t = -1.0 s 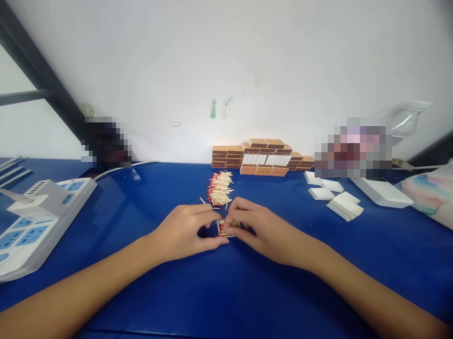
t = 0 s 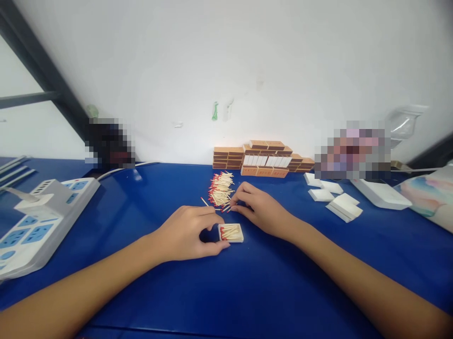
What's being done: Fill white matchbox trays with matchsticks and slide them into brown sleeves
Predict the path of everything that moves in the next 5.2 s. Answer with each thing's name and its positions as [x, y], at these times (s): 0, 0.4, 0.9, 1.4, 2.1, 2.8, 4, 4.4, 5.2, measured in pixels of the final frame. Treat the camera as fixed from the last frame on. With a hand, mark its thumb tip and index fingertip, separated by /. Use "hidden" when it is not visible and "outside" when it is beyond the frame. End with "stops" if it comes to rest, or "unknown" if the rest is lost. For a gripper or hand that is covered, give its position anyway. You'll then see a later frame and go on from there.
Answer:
white matchbox tray: [231, 233] [227, 225] [232, 234] [227, 225] [231, 233] [229, 227] stops
red-tipped matchstick: hidden hidden hidden hidden [226, 205] [226, 207] [230, 221] hidden hidden
left hand: [225, 243]/[224, 229] [224, 235]/[220, 224] [227, 243]/[224, 230] [224, 234]/[220, 223] [226, 244]/[225, 229] [225, 237]/[222, 224] [224, 233]/[222, 218] [225, 235]/[223, 219] [226, 235]/[223, 222]
right hand: [234, 205]/[232, 208] [236, 208]/[237, 214] [232, 208]/[229, 207] [235, 206]/[236, 211] [231, 206]/[230, 206] [233, 206]/[235, 209] [239, 220]/[245, 226] [235, 224]/[239, 229] [230, 218]/[232, 221]

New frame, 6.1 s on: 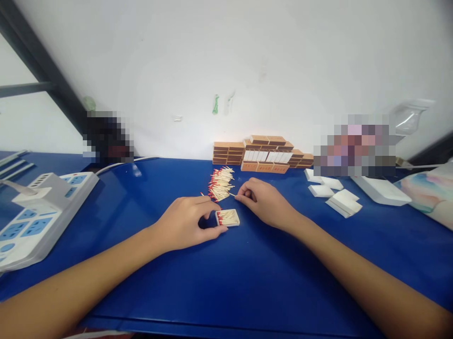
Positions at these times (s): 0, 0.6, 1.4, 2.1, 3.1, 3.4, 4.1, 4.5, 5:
white matchbox tray: [227, 218] [230, 225] [232, 229] [226, 210] [233, 242] [232, 236] [227, 218] stops
red-tipped matchstick: [202, 194] [202, 194] [202, 194] hidden [201, 196] [205, 194] [228, 213] hidden hidden
red-tipped matchstick: hidden hidden [222, 199] [231, 201] hidden hidden hidden hidden hidden
left hand: [223, 228]/[221, 214] [226, 236]/[224, 222] [227, 240]/[224, 226] [222, 220]/[218, 208] [228, 256]/[226, 239] [227, 245]/[223, 232] [223, 227]/[220, 214] [224, 230]/[220, 217] [224, 232]/[222, 218]
right hand: [238, 195]/[241, 198] [235, 203]/[233, 203] [230, 197]/[231, 201] [237, 197]/[234, 197] [203, 198]/[207, 199] [210, 194]/[215, 197] [239, 214]/[239, 219] [235, 215]/[235, 219] [232, 219]/[232, 221]

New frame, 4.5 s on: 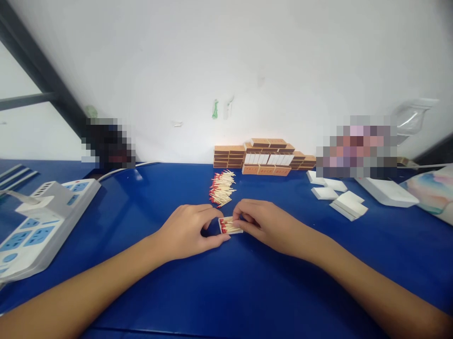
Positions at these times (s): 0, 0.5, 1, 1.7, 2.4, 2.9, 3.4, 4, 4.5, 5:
white matchbox tray: [230, 226] [231, 226] [231, 227] [231, 228] [230, 227] [237, 243] [236, 241] [228, 221] stops
red-tipped matchstick: hidden hidden hidden hidden hidden [223, 204] [225, 207] [229, 206] [235, 205] [228, 215]
left hand: [226, 236]/[223, 223] [227, 238]/[224, 224] [227, 238]/[224, 224] [227, 238]/[224, 225] [227, 239]/[224, 225] [232, 254]/[228, 239] [230, 252]/[227, 237] [225, 231]/[219, 220] [223, 226]/[218, 216] [224, 228]/[219, 216]
right hand: [238, 221]/[238, 225] [235, 225]/[235, 227] [234, 225]/[240, 228] [239, 223]/[240, 230] [235, 225]/[240, 230] [233, 208]/[230, 206] [232, 207]/[235, 208] [239, 203]/[242, 206] [242, 200]/[244, 204] [237, 215]/[238, 219]

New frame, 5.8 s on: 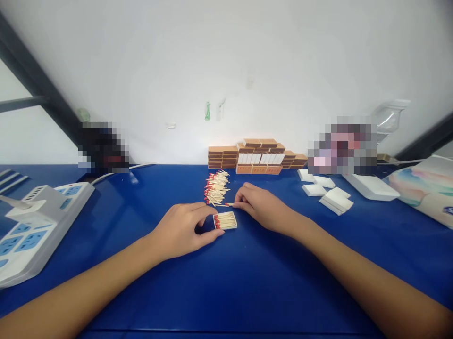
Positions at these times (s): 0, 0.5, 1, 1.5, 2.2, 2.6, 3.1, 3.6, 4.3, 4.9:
red-tipped matchstick: [227, 204] [222, 216] hidden hidden hidden hidden hidden hidden hidden hidden
right hand: [235, 202]/[238, 205] [230, 212]/[233, 217] [230, 217]/[234, 222] [226, 219]/[234, 223] [227, 220]/[234, 223] [226, 221]/[233, 222] [229, 216]/[234, 220] [228, 217]/[235, 220] [227, 219]/[233, 223] [291, 155]/[293, 159]

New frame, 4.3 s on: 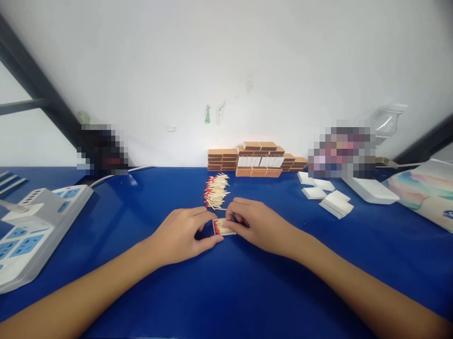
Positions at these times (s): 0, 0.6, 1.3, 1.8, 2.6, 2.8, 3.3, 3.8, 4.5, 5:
white matchbox tray: [224, 227] [224, 226] [222, 216] [213, 197] [215, 200] [216, 201] [221, 208] hidden hidden hidden
brown matchbox sleeve: [299, 159] [300, 159] [311, 140] [231, 188] [233, 192] [234, 193] [238, 200] [220, 226] [208, 161] [226, 144]
left hand: [220, 237]/[217, 225] [220, 236]/[216, 224] [218, 226]/[215, 214] [211, 207]/[208, 194] [214, 211]/[211, 196] [217, 216]/[213, 197] [219, 223]/[218, 202] [225, 254]/[223, 209] [204, 170]/[201, 156] [226, 151]/[224, 146]
right hand: [228, 223]/[233, 227] [291, 159]/[293, 163] [314, 139]/[308, 147] [239, 186]/[241, 195] [237, 190]/[235, 179] [236, 191]/[229, 183] [229, 198]/[225, 194] [215, 224]/[207, 227] [229, 206]/[227, 190] [223, 216]/[223, 211]

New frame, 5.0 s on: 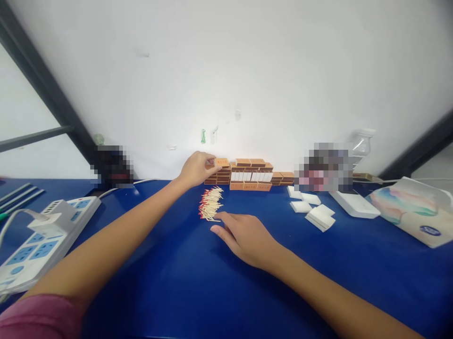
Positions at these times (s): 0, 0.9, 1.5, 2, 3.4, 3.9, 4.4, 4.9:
white matchbox tray: [294, 192] [294, 192] [279, 193] [230, 206] [212, 234] [210, 232] [211, 231] [206, 240]
red-tipped matchstick: [214, 220] [214, 220] [214, 220] [214, 220] [215, 221] [214, 218] [209, 231] [205, 236]
left hand: [220, 167]/[218, 163] [210, 202]/[209, 200] [207, 212]/[207, 210] [212, 217]/[209, 209] [208, 245]/[207, 231] [207, 242]/[205, 232] [207, 239]/[208, 229] [203, 250]/[197, 241]
right hand: [213, 227]/[215, 222] [258, 206]/[265, 206] [281, 196]/[287, 199] [238, 212]/[238, 215] [224, 219]/[225, 223] [224, 217]/[226, 222] [218, 229]/[220, 233] [212, 216]/[214, 217]

